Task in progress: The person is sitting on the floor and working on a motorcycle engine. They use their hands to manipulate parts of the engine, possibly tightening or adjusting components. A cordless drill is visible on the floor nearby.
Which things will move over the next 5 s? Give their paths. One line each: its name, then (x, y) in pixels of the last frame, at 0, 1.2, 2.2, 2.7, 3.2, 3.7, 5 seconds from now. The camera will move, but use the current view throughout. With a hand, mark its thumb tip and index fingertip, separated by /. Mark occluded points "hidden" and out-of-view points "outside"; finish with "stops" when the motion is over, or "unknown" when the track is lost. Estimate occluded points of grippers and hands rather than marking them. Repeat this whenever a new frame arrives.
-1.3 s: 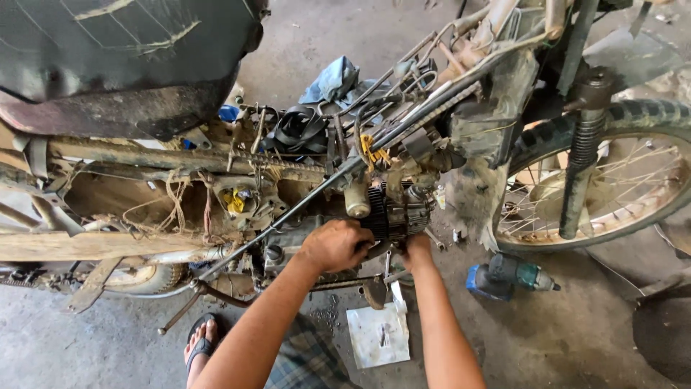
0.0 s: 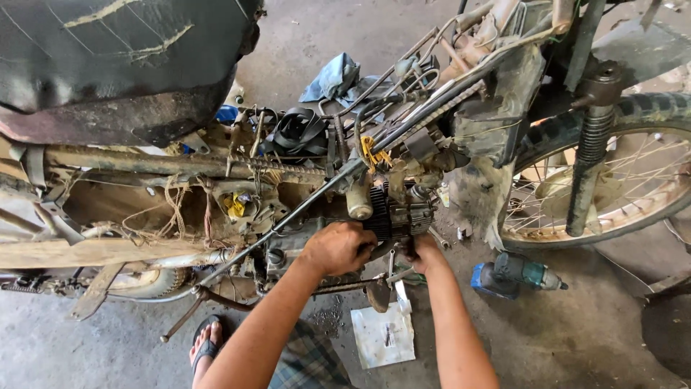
small metal wrench: (410, 245) (417, 259) (417, 260) (414, 247) (419, 253) (422, 247) (415, 246)
right hand: (411, 235)/(409, 238) (419, 252)/(409, 259) (424, 251)/(412, 251) (419, 237)/(412, 236) (433, 247)/(419, 245) (428, 235)/(419, 241) (416, 236)/(412, 232)

